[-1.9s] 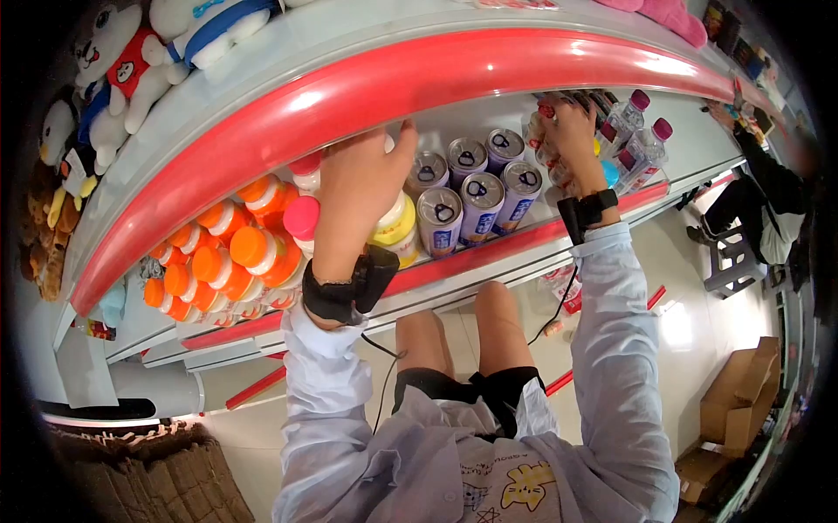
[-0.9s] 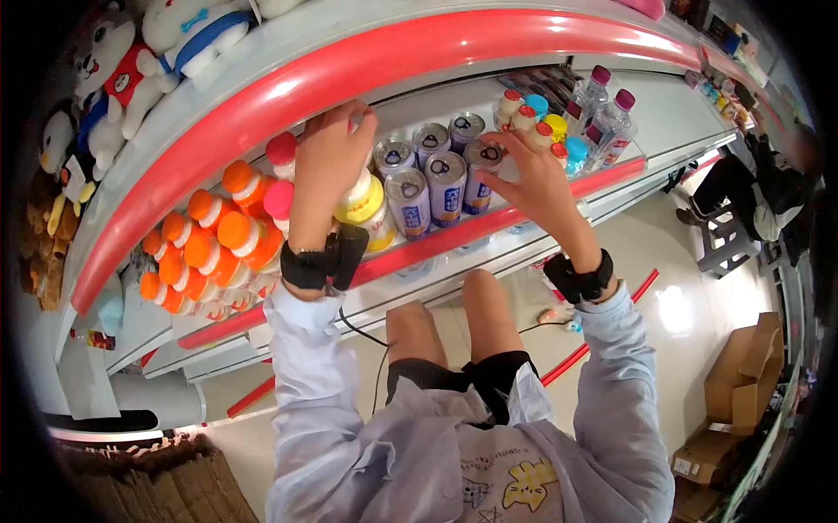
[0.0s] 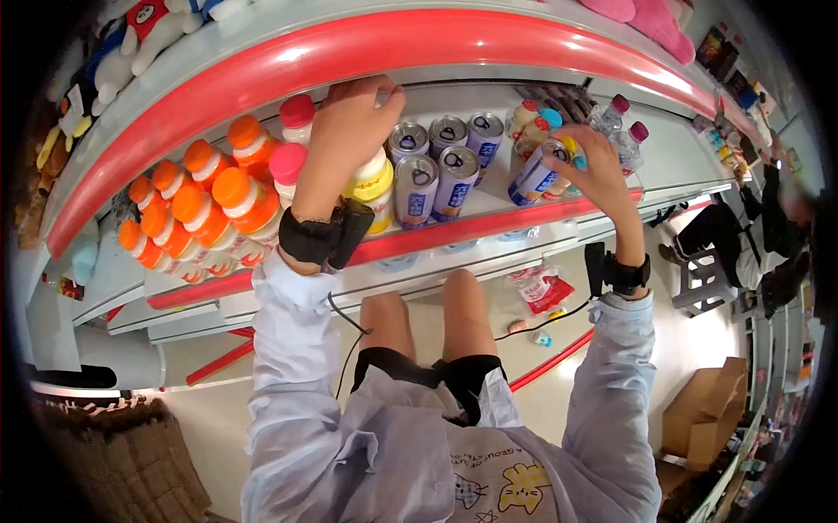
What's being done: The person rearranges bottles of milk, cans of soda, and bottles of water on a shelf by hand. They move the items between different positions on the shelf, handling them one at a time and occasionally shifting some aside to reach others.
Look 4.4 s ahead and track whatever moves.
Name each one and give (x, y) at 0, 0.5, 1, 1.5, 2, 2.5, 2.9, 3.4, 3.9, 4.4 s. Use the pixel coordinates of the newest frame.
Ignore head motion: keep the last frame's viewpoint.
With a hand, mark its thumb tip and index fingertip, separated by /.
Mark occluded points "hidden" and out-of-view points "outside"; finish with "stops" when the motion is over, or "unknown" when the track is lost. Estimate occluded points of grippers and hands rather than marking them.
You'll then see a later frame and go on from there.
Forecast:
lavender drink can with blue label: (540, 171) (556, 162) stops
lavender drink can with blue label: (483, 141) (496, 141) (518, 149) (519, 144) (529, 132) stops
lavender drink can with blue label: (454, 182) (454, 182) (454, 182) (454, 182) (454, 182) (454, 182) (472, 183) (505, 176) (502, 188) (508, 180)
lavender drink can with blue label: (448, 135) (448, 135) (448, 135) (448, 135) (448, 135) (448, 135) (448, 135) (448, 135) (473, 150) (513, 135)
right hand: (550, 160)/(558, 130) (499, 137)/(508, 115) (534, 134)/(534, 108) (529, 135)/(544, 115) (528, 160)/(550, 118) (487, 193)/(500, 151) (475, 186)/(488, 151) (499, 164)/(513, 131) (477, 138)/(489, 113) (505, 147)/(520, 121)

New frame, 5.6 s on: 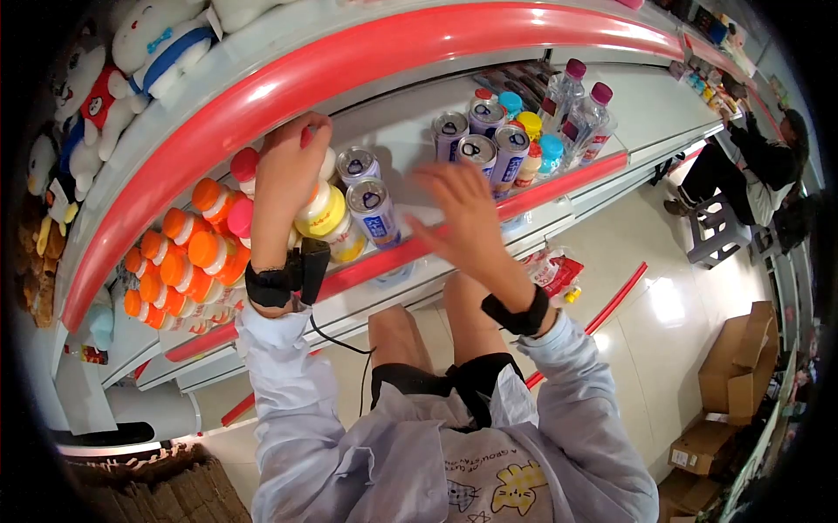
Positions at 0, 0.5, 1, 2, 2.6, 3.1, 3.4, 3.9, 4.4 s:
lavender drink can with blue label: (373, 213) (393, 204) (431, 190) stops
lavender drink can with blue label: (359, 169) (359, 169) (359, 169) (359, 169) (359, 169) (359, 169) (359, 169) (379, 191) (425, 134)
left hand: (324, 128)/(321, 121) (322, 126)/(319, 122) (326, 129)/(320, 122) (446, 132)/(434, 110) (459, 129)/(448, 118) (461, 128)/(450, 117) (434, 134)/(424, 112) (383, 164)/(375, 142) (436, 144)/(429, 120)
right hand: (408, 220)/(413, 177) (391, 210)/(409, 166) (432, 200)/(434, 148) (479, 187)/(483, 150) stops

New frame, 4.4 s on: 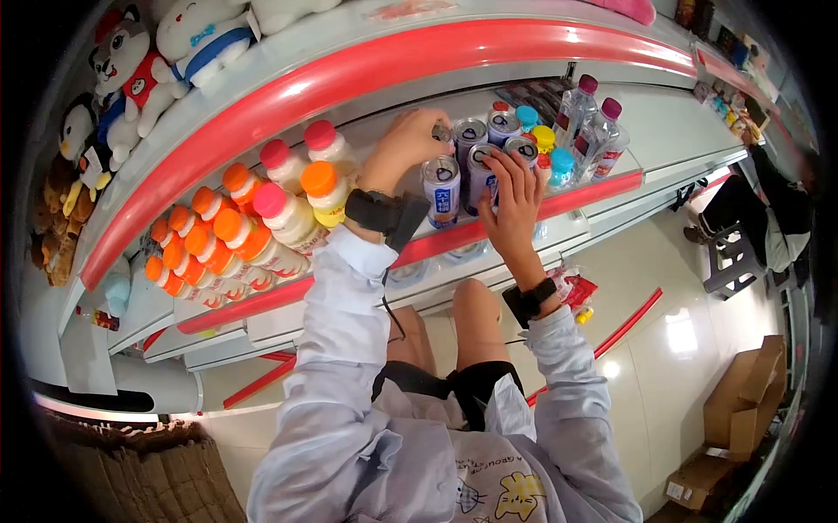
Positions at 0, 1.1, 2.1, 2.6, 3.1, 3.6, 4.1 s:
yellow-label milk bottle with orange cap: (329, 197) (329, 197) (348, 213) (406, 193) (406, 187) stops
white milk bottle with red cap: (329, 148) (329, 148) (329, 148) (329, 148) (348, 177) (373, 142) (398, 125)
left hand: (450, 150)/(445, 127) (454, 214)/(436, 204) (343, 170)/(316, 171) (416, 149)/(386, 145) (342, 119)/(312, 109) (393, 122)/(370, 117) (414, 112)/(385, 94)
right hand: (487, 193)/(489, 158) (489, 194)/(489, 158) (472, 121)/(478, 86) (467, 140)/(466, 116) stops

